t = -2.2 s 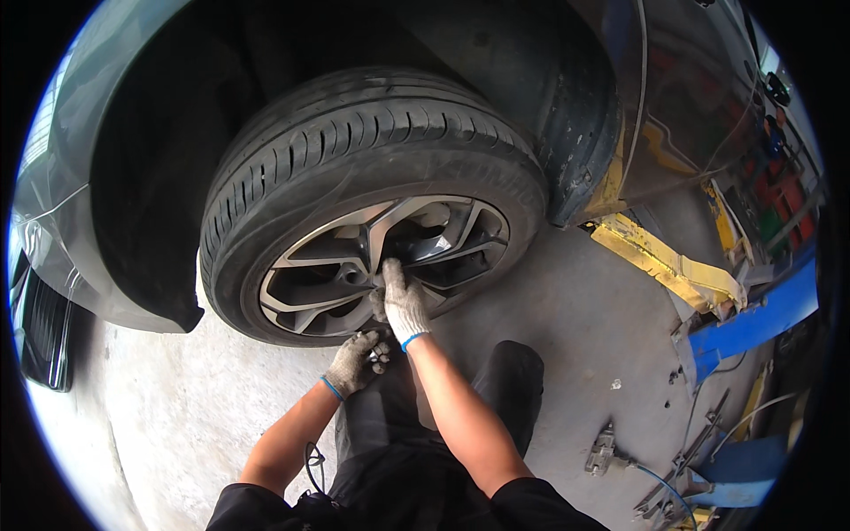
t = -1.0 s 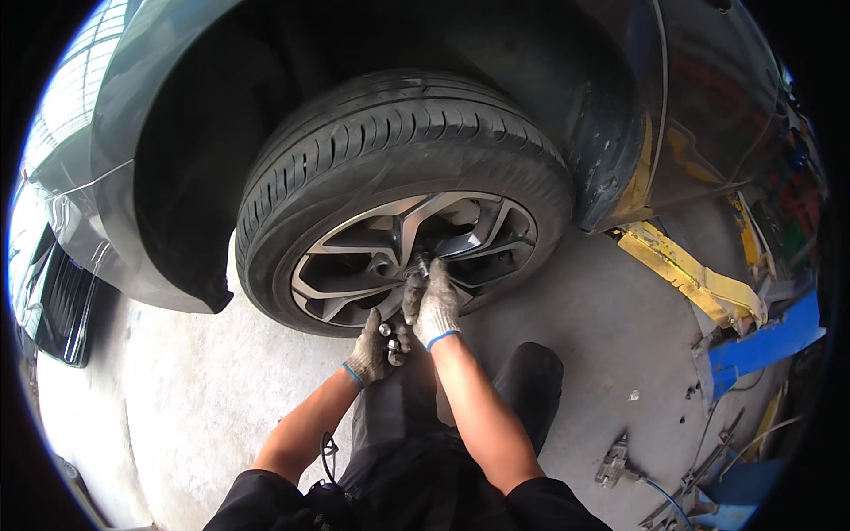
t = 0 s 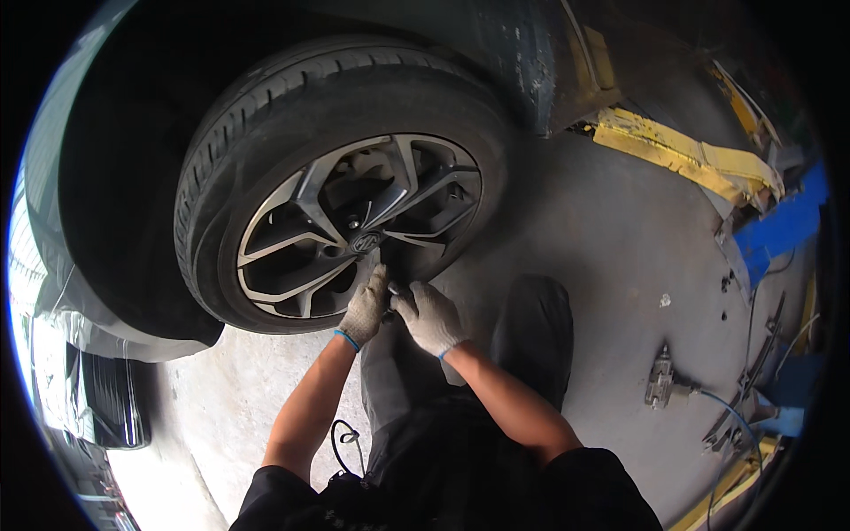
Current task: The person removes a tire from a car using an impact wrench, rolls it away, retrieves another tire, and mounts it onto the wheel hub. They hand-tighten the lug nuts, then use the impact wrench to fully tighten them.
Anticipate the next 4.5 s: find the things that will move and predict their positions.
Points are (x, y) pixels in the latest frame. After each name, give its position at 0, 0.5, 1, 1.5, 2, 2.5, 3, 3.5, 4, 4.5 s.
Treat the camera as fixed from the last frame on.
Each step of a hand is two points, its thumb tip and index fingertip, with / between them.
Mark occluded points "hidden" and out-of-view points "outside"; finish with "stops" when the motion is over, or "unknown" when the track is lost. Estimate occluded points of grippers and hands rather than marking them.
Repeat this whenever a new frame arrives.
dark metal socket: (397, 292) (387, 246) (386, 244) hidden hidden hidden hidden hidden (401, 280) (381, 302)
handful of chrome lug nuts: (383, 316) (386, 317) (386, 318) (389, 314) (381, 313) (374, 312) (372, 312) (365, 303) (358, 296) hidden
left hand: (391, 297)/(385, 267) (368, 280)/(389, 290) (369, 282)/(386, 293) (370, 282)/(389, 293) (362, 280)/(385, 288) (363, 290)/(382, 284) (363, 302)/(376, 292) (353, 300)/(366, 303) (357, 293)/(363, 293) (362, 284)/(371, 287)
right hand: (396, 297)/(411, 291) (386, 250)/(402, 249) (387, 245)/(385, 258) (394, 241)/(393, 253) (397, 237)/(392, 256) (392, 249)/(406, 239) (397, 242)/(407, 246) (401, 235)/(400, 254) (400, 277)/(396, 292) (372, 312)/(393, 306)

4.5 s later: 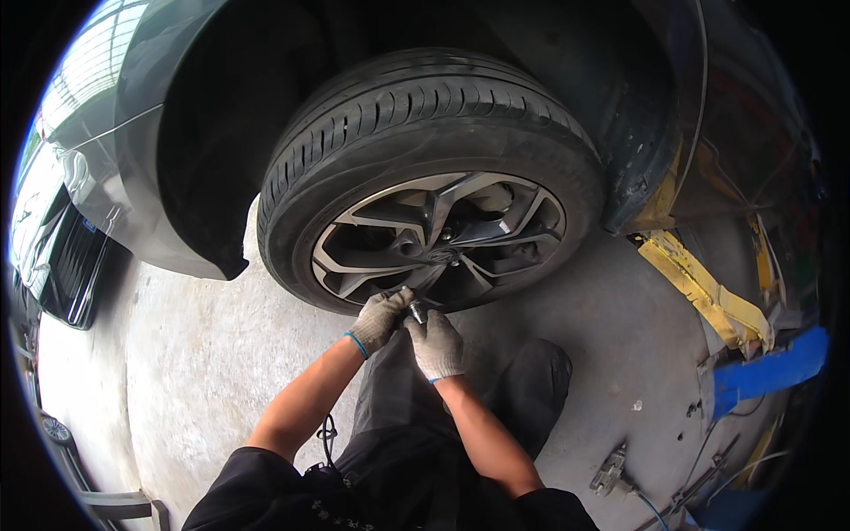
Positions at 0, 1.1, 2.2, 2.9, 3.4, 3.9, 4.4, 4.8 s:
dark metal socket: (418, 313) hidden hidden hidden hidden hidden (426, 294) (417, 326)
left hand: (408, 290)/(414, 296) (386, 305)/(396, 311) (424, 273)/(418, 272) (415, 285)/(418, 278) (411, 286)/(413, 282) (388, 301)/(395, 294) (388, 309)/(394, 303) (410, 308)/(417, 288)
right hand: (408, 320)/(426, 321) (435, 265)/(407, 290) (423, 288)/(436, 283) (422, 279)/(437, 274) (420, 270)/(436, 276) (423, 269)/(420, 288) (428, 300)/(420, 312) (415, 341)/(433, 333)

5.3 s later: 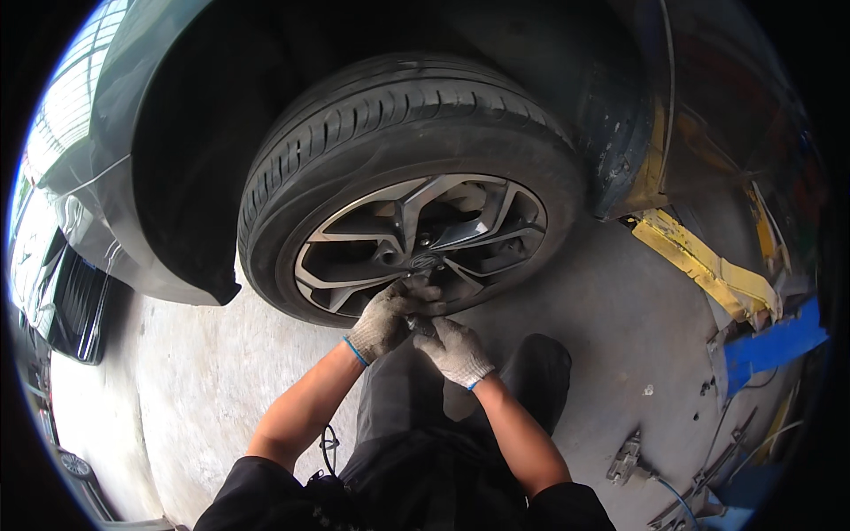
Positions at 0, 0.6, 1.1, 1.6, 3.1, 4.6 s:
dark metal socket: (421, 325) (454, 258) hidden hidden hidden (406, 322)
left hand: (417, 304)/(425, 283) (427, 278)/(446, 273) (364, 351)/(376, 352) (310, 472)/(303, 468) (378, 348)/(385, 337) (379, 318)/(390, 307)
right hand: (418, 337)/(430, 327) (449, 265)/(462, 272) (443, 257)/(454, 267) (473, 247)/(494, 240) (470, 241)/(478, 242) (399, 339)/(416, 324)

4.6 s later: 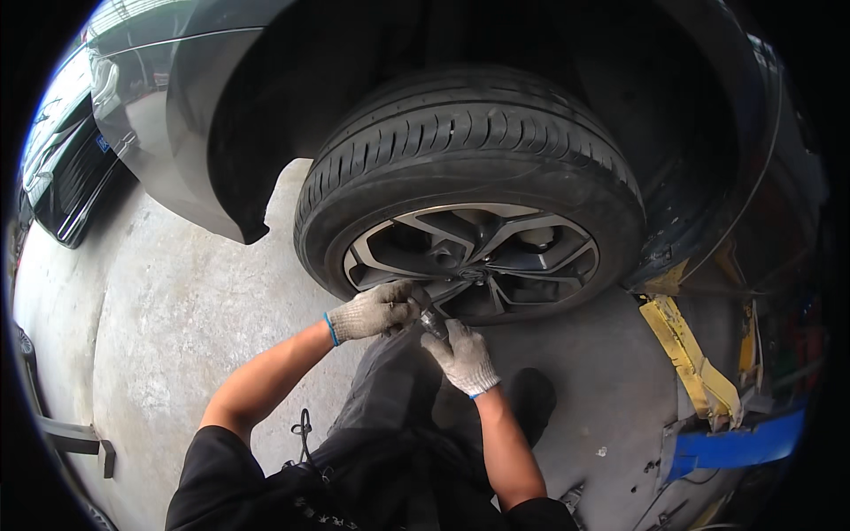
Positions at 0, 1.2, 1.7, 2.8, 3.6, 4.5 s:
pneumatic impact wrench: (571, 500) (571, 500) (571, 500) (550, 504) (575, 463) (573, 379)
dark metal socket: (433, 323) (442, 267) (446, 265) hidden hidden hidden
left hand: (414, 313)/(425, 304) (406, 293)/(412, 299) (413, 285)/(418, 290) (406, 269)/(418, 242) (411, 299)/(413, 310) (552, 414)/(536, 412)
right hand: (423, 337)/(440, 328) (431, 268)/(438, 280) (433, 271)/(447, 275) (572, 509)/(577, 511) (578, 484)/(585, 478) (563, 414)/(579, 403)

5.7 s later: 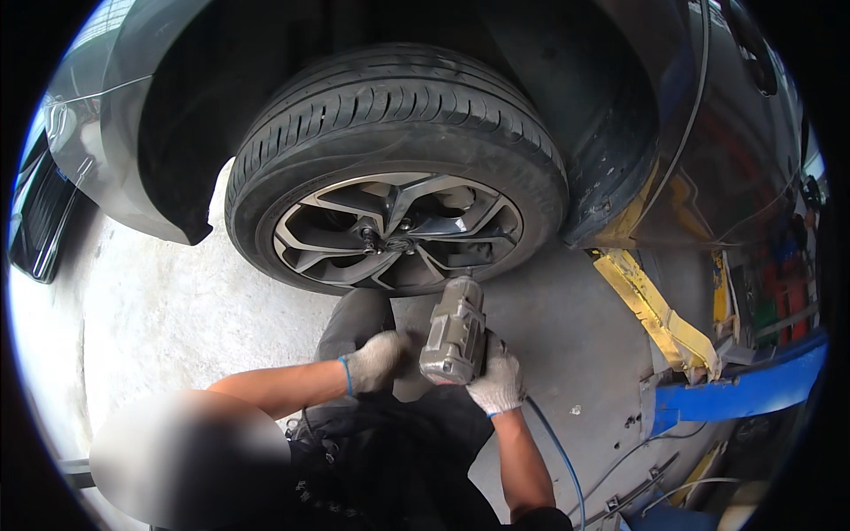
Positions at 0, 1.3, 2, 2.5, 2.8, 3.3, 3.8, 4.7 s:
pneumatic impact wrench: (454, 335) (395, 306) (363, 322) (362, 315) (365, 312) (364, 306) (366, 307) (395, 338)
dark metal socket: (372, 242) (372, 242) (372, 242) (373, 242) (374, 240) (371, 237) (377, 243) (403, 269)
left hand: (422, 343)/(443, 346) (407, 357)/(420, 364) (366, 266)/(383, 270) (372, 258)/(395, 266) (372, 257)/(392, 259) (371, 258)/(393, 254) (367, 249)/(396, 259) (395, 273)/(415, 285)
right hand: (458, 362)/(481, 333) (422, 326)/(434, 308) (403, 343)/(413, 309) (411, 338)/(414, 307) (418, 336)/(419, 304) (426, 332)/(425, 299) (420, 329)/(422, 299) (441, 353)/(442, 327)

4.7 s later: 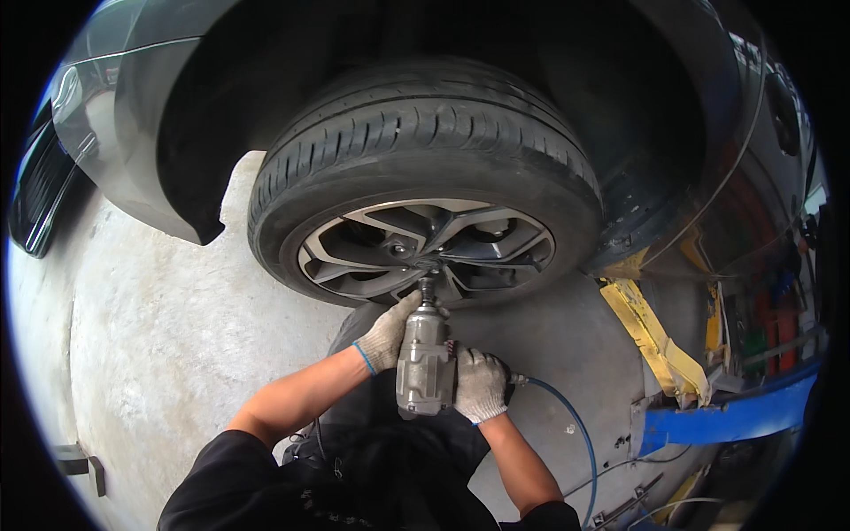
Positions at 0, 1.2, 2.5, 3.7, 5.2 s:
pneumatic impact wrench: (425, 361) (459, 322) (440, 324) (401, 338) (454, 337)
dark metal socket: (428, 288) hidden hidden (404, 279) hidden
left hand: (418, 291)/(438, 304) (446, 258)/(466, 268) (430, 249)/(450, 263) (398, 278)/(410, 282) (446, 269)/(447, 273)
right hand: (457, 372)/(459, 346) (495, 332)/(492, 311) (477, 335)/(478, 318) (439, 349)/(436, 331) (464, 337)/(469, 320)

